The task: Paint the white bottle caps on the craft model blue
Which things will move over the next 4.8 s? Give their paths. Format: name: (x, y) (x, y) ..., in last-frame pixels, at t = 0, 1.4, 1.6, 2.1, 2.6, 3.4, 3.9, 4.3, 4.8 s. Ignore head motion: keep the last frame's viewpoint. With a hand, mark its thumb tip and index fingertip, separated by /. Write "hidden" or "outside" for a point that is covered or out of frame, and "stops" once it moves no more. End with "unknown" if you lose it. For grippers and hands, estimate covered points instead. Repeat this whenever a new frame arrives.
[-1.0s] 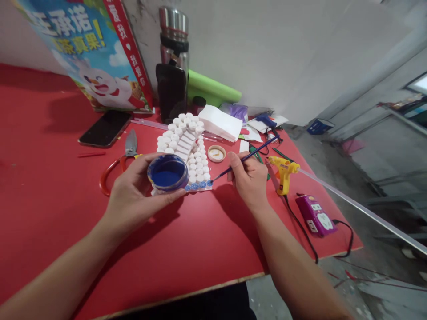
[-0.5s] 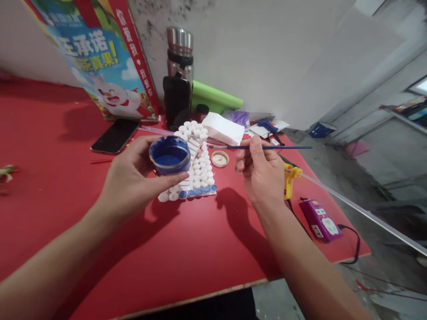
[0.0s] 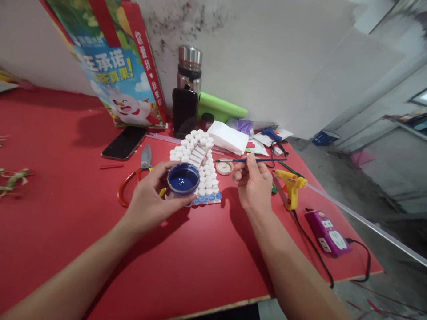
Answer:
small jar of blue paint: (183, 180) (193, 190) (194, 190) (194, 189) (192, 187) (171, 168) (167, 166) stops
thin blue paintbrush: (252, 160) (249, 172) (255, 172) (251, 172) (260, 172) (252, 171) (229, 181) (233, 178) (222, 190)
left hand: (196, 195)/(183, 168) (195, 197)/(197, 174) (195, 197)/(198, 175) (193, 196)/(198, 175) (195, 195)/(197, 175) (184, 181)/(171, 155) (184, 178)/(169, 155) stops
right hand: (247, 149)/(246, 167) (219, 179)/(218, 186) (222, 177)/(221, 184) (221, 176)/(219, 184) (228, 177)/(222, 185) (232, 168)/(228, 177) (207, 183)/(206, 190) (212, 179)/(210, 186) (197, 196)/(194, 202)

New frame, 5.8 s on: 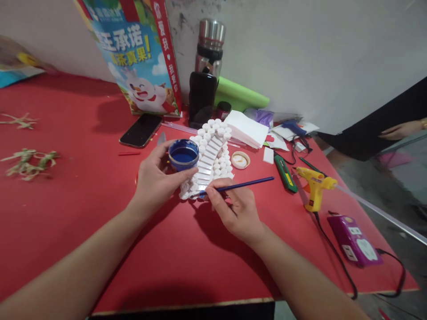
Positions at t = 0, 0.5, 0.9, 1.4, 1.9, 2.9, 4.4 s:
right hand: (207, 190)/(204, 196) (210, 188)/(207, 193) (214, 183)/(211, 190) (216, 183)/(213, 192) (214, 186)/(211, 195) (210, 188)/(206, 196) (209, 188)/(206, 195)

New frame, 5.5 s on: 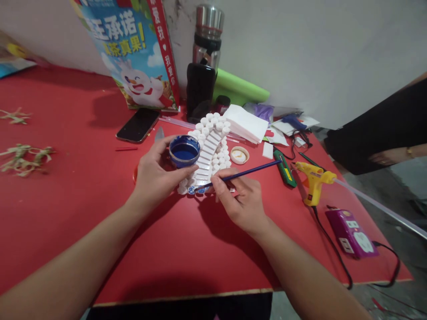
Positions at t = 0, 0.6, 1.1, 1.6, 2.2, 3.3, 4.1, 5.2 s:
small jar of blue paint: (184, 152) (202, 171) (208, 177) (207, 177) (203, 171) (185, 151) stops
thin blue paintbrush: (236, 175) (305, 166) (280, 164) (283, 163) (313, 164) (240, 176) (240, 176) (239, 181)
left hand: (199, 166)/(184, 142) (204, 180)/(208, 156) (207, 183)/(215, 161) (207, 183)/(215, 161) (203, 180)/(208, 156) (197, 166)/(183, 139) (198, 168)/(184, 139) (200, 167)/(184, 139)
right hand: (212, 179)/(210, 188) (263, 163)/(249, 172) (238, 169)/(233, 177) (240, 169)/(235, 176) (258, 163)/(249, 169) (214, 178)/(210, 186) (215, 178)/(211, 186) (210, 183)/(205, 188)

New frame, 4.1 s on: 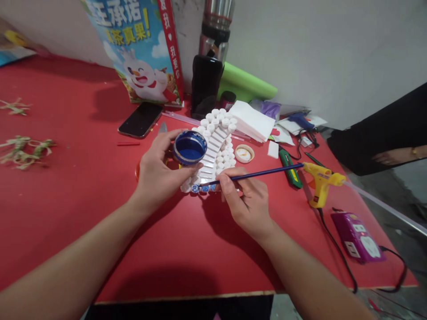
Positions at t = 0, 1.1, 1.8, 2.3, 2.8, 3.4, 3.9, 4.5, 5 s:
thin blue paintbrush: (248, 175) (246, 180) (242, 183) (241, 184) (241, 184) (245, 177) (246, 175) stops
right hand: (221, 177)/(217, 184) (216, 181)/(211, 187) (211, 184)/(206, 191) (209, 185)/(203, 192) (209, 185)/(204, 193) (213, 181)/(209, 186) (214, 179)/(210, 185) (213, 179)/(209, 183) (217, 179)/(212, 188)

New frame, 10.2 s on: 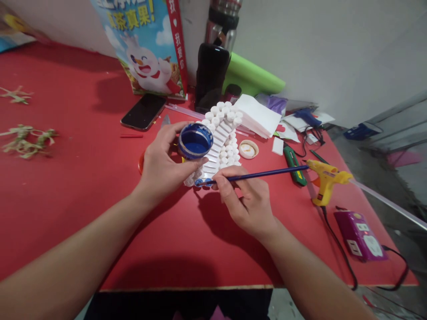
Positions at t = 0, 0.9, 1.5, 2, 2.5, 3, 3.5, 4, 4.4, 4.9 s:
small jar of blue paint: (195, 141) (195, 142) (194, 141) (193, 141) (161, 118) (171, 129) (173, 131) (175, 131) (186, 136) (185, 136)
thin blue paintbrush: (253, 175) (252, 176) (256, 170) (255, 170) (273, 161) (280, 156) (289, 154) (279, 156) (261, 167) (254, 171)
left hand: (207, 159)/(195, 128) (209, 158)/(195, 128) (205, 159)/(194, 128) (207, 158)/(193, 127) (185, 136)/(159, 105) (188, 144)/(170, 120) (190, 145)/(173, 124) (192, 148)/(174, 121) (204, 151)/(188, 124) (203, 150)/(185, 124)
right hand: (217, 180)/(212, 185) (216, 179)/(209, 185) (221, 176)/(215, 185) (222, 174)/(217, 182) (240, 162)/(234, 171) (254, 151)/(246, 162) (261, 149)/(252, 160) (251, 153)/(243, 166) (229, 168)/(224, 176) (223, 174)/(218, 181)

